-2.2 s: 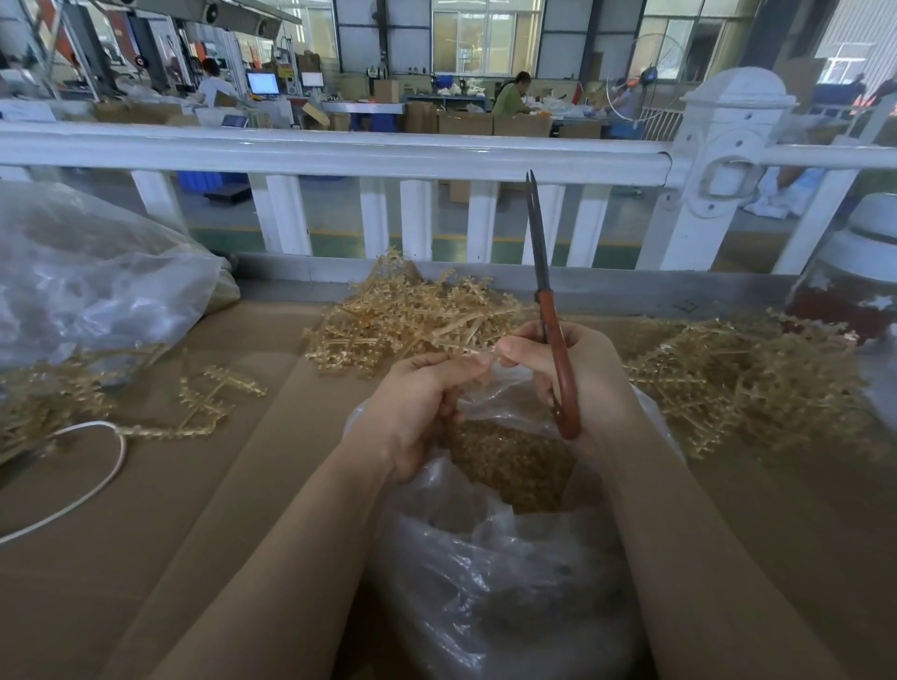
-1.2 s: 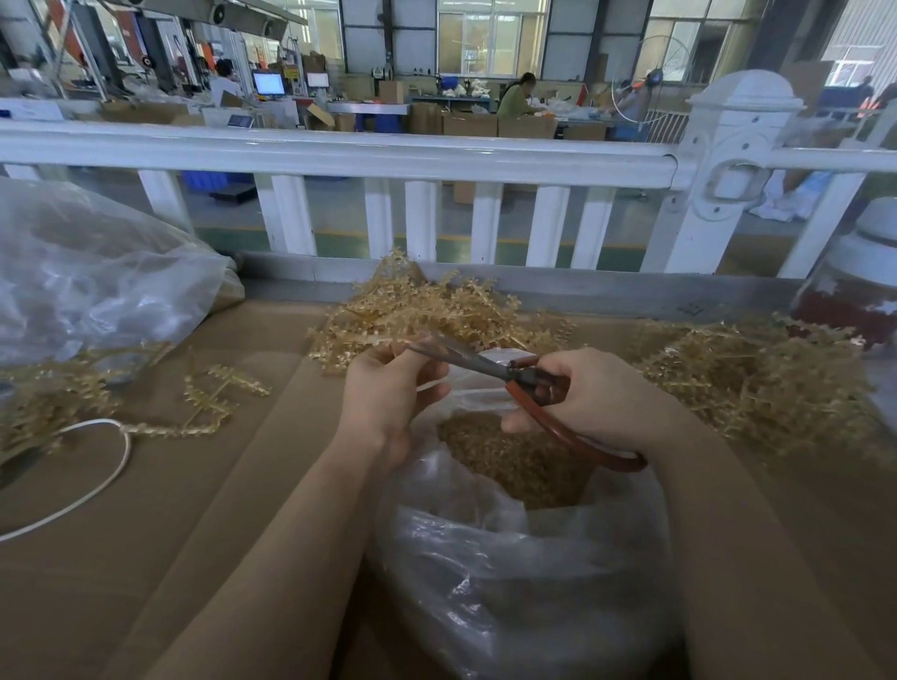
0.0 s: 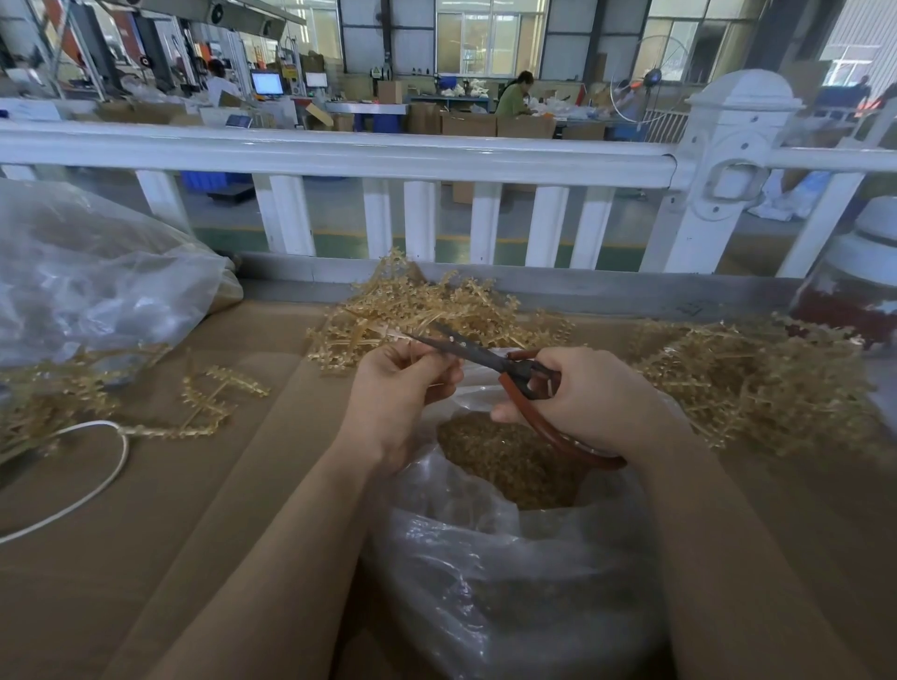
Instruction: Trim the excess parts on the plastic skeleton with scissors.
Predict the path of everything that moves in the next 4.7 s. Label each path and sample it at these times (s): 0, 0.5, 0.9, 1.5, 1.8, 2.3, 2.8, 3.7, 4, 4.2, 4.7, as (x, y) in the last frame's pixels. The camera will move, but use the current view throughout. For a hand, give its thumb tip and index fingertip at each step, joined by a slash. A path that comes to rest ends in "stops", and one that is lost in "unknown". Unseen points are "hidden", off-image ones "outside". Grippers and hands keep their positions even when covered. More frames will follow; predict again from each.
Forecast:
red-handled scissors: (510, 369) (511, 368) (511, 370) (512, 371) (515, 371) (513, 371) (508, 374) (505, 378) (503, 375) (504, 374) (519, 353)
gold plastic skeleton sprig: (415, 341) (415, 340) (418, 344) (426, 344) (439, 349) (452, 358) (455, 368) (443, 365) (450, 361) (450, 360) (254, 323)
left hand: (448, 355)/(455, 361) (448, 355)/(456, 360) (455, 368)/(468, 369) (458, 365)/(471, 373) (448, 364)/(464, 364) (459, 372)/(474, 380) (470, 382)/(474, 386) (447, 368)/(464, 385) (456, 366)/(479, 387) (452, 366)/(474, 381) (285, 333)/(312, 350)
right hand: (482, 402)/(527, 393) (494, 403)/(534, 402) (484, 404)/(522, 387) (484, 401)/(533, 397) (496, 409)/(530, 392) (499, 409)/(511, 380) (489, 416)/(501, 390) (489, 413)/(518, 414) (480, 414)/(485, 383) (481, 407)/(497, 394) (490, 386)/(509, 378)

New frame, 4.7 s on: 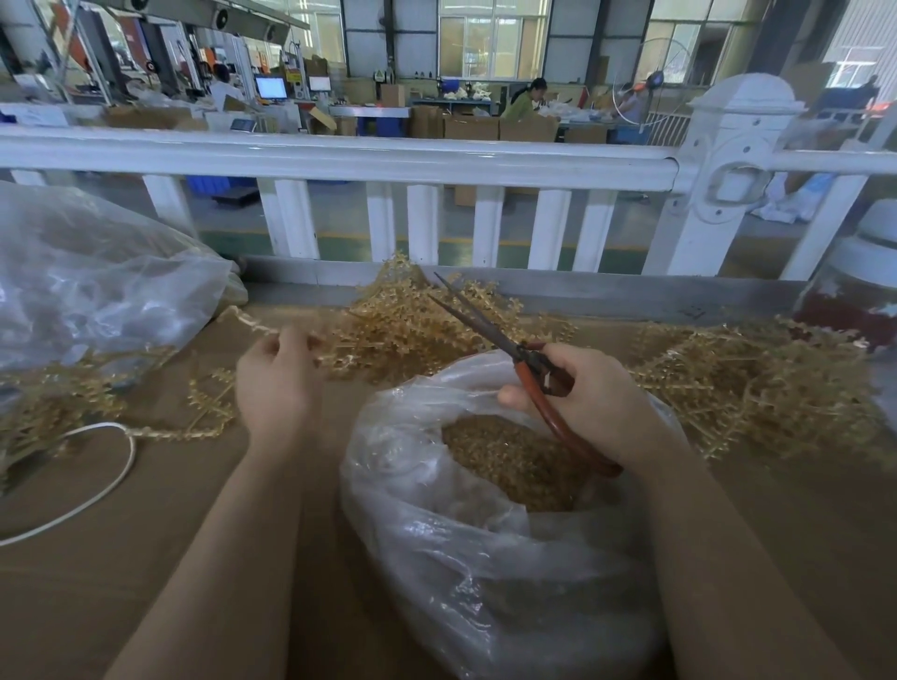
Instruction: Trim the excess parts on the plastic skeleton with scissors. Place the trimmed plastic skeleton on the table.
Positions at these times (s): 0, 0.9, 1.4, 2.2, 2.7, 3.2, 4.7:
red-handled scissors: (521, 356) (511, 379) (509, 377) (542, 318) (569, 299) (576, 304) (566, 310)
gold plastic skeleton sprig: (261, 327) (263, 367) stops
gold plastic skeleton sprig: hidden hidden hidden (480, 290) (520, 380) (509, 373) (473, 366)
left hand: (290, 337)/(317, 353) (383, 378)/(385, 321) (378, 375)/(367, 348) (473, 326)/(444, 301) (509, 397)/(493, 373) (512, 379)/(448, 298) (471, 347)/(496, 358)
right hand: (493, 389)/(511, 380) (485, 412)/(516, 401) (482, 410)/(516, 401) (522, 336)/(519, 380) (560, 300)/(525, 349) (529, 343)/(521, 337) (523, 343)/(515, 341)

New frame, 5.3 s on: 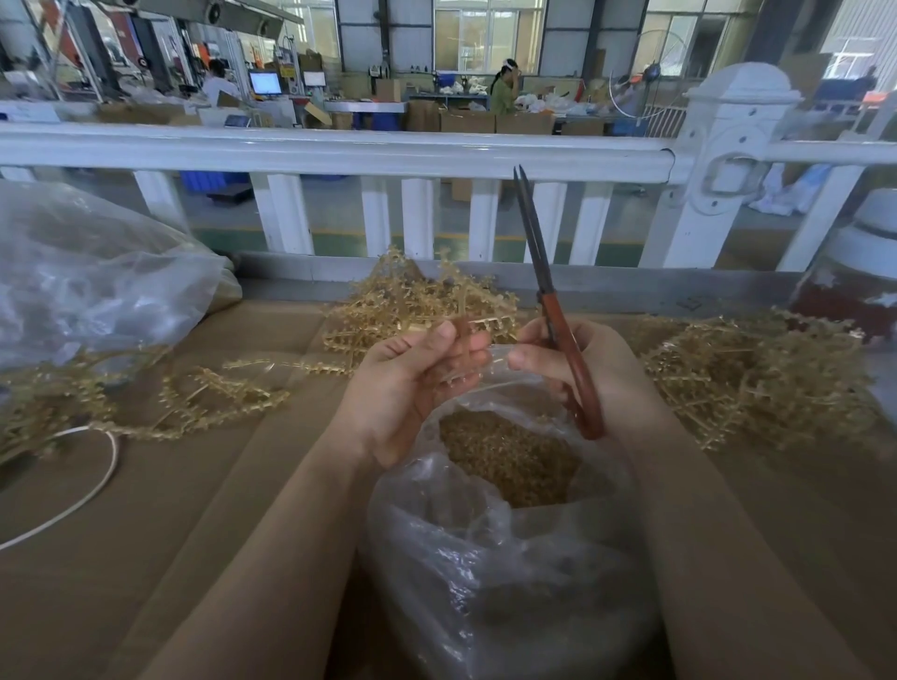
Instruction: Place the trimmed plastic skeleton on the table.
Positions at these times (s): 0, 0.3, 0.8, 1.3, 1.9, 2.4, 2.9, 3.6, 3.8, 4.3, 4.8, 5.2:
red-handled scissors: (548, 297) (563, 285) (572, 276) (567, 276) (534, 297) (515, 318) (497, 359) (495, 359) (496, 360) stops
gold plastic skeleton sprig: (474, 334) (493, 365) (509, 358) (518, 366) (473, 363) (434, 363) (406, 349) (404, 349) (403, 350) (402, 354) (401, 362) (405, 369)
left hand: (453, 327)/(478, 327) (485, 379)/(496, 381) (505, 360)/(484, 397) (522, 402)/(521, 380) (488, 365)/(486, 364) (462, 358)/(462, 352) (433, 339)/(435, 327) (431, 340)/(427, 325) (430, 337)/(429, 320) (440, 348)/(429, 331) (439, 354)/(436, 340) (450, 364)/(449, 352)
right hand: (504, 352)/(517, 342) (512, 346)/(521, 328) (520, 334)/(529, 315) (519, 350)/(519, 324) (491, 352)/(501, 339) (471, 359)/(498, 341) (462, 404)/(493, 372) (464, 403)/(507, 382) stops

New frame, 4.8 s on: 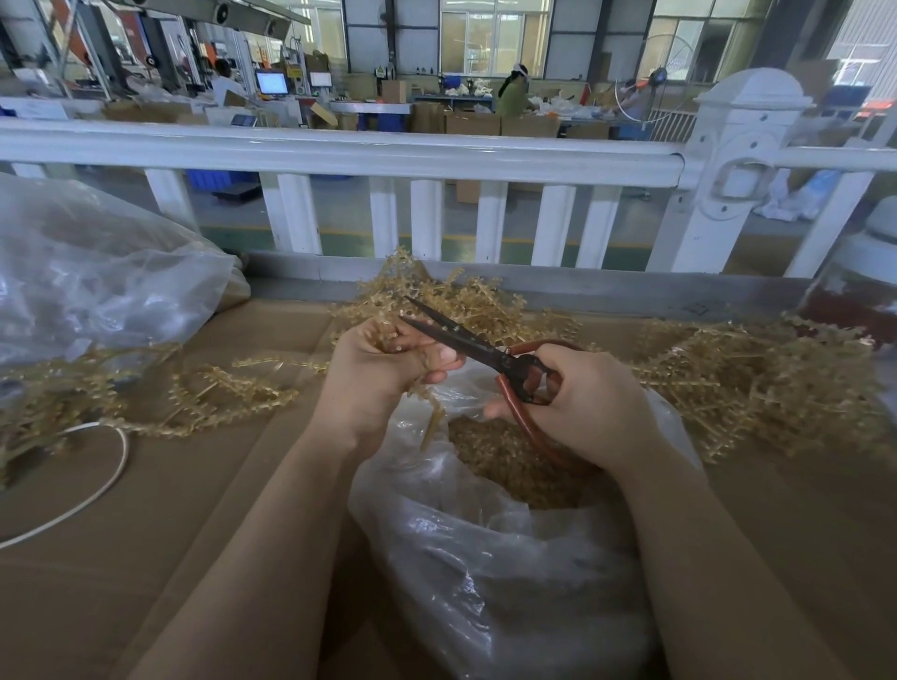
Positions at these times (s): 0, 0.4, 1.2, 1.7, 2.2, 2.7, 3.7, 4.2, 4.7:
gold plastic skeleton sprig: (413, 362) (417, 370) (420, 373) (420, 375) (421, 374) (428, 367) (432, 367) (432, 364) (441, 365)
left hand: (452, 354)/(448, 341) (463, 365)/(461, 353) (454, 358)/(462, 349) (457, 364)/(463, 360) (462, 367)/(465, 356) (439, 343)/(444, 342) (456, 351)/(456, 345) (439, 334)/(450, 341) (444, 336)/(454, 351)
right hand: (480, 403)/(516, 387) (478, 400)/(516, 383) (484, 403)/(515, 386) (477, 405)/(503, 374) (477, 403)/(510, 383) (491, 400)/(522, 385) (485, 397)/(507, 371) (489, 397)/(523, 389) (486, 393)/(517, 382)

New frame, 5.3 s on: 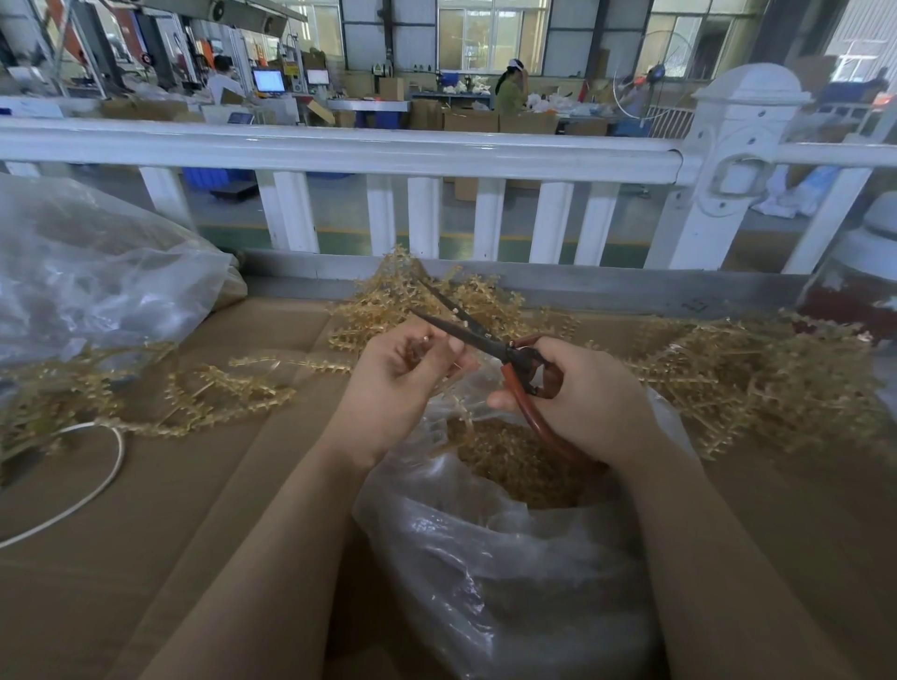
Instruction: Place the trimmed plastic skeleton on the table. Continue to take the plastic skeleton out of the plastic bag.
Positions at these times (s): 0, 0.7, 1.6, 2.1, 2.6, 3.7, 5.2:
red-handled scissors: (513, 356) (509, 353) (510, 353) (515, 341) (520, 327) (507, 350) (505, 358)
gold plastic skeleton sprig: (448, 367) (455, 369) (456, 369) (458, 361) (468, 363) (430, 333) (425, 326)
left hand: (456, 339)/(465, 353) (457, 341)/(467, 354) (455, 341)/(465, 354) (451, 330)/(458, 345) (465, 328)/(461, 330) (440, 340)/(431, 335) (443, 342)/(418, 315)
right hand: (490, 394)/(512, 376) (481, 388)/(488, 356) (483, 391)/(505, 376) (481, 381)/(500, 359) (497, 365)/(500, 374) (470, 386)/(495, 363) (474, 389)/(513, 373)

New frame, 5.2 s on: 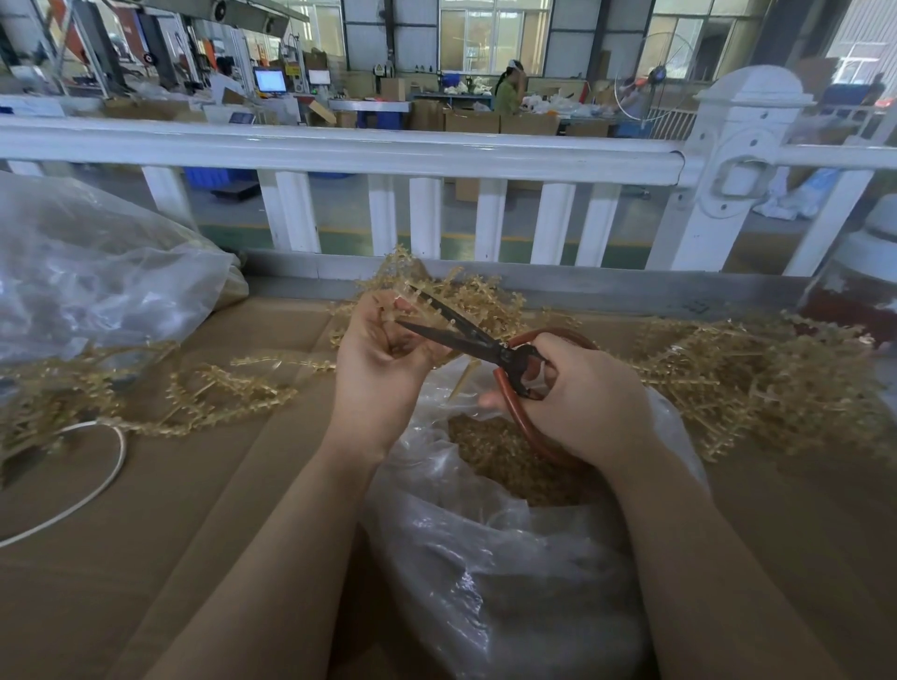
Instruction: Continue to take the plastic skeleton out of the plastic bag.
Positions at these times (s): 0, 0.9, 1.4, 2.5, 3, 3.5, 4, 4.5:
gold plastic skeleton sprig: (428, 327) (439, 343) (445, 356) (448, 353) stops
left hand: (445, 342)/(421, 315) (439, 327)/(437, 330) (451, 344)/(453, 350) (454, 342)/(450, 346) (439, 337)/(446, 339) (437, 332)/(449, 345) (435, 318)/(453, 324) (435, 323)/(455, 326)
right hand: (476, 390)/(516, 374) (482, 384)/(520, 378) (490, 377)/(519, 364) (493, 377)/(516, 373) (502, 379)/(522, 378) (511, 375)/(528, 386) (495, 380)/(516, 391) (505, 379)/(513, 375)

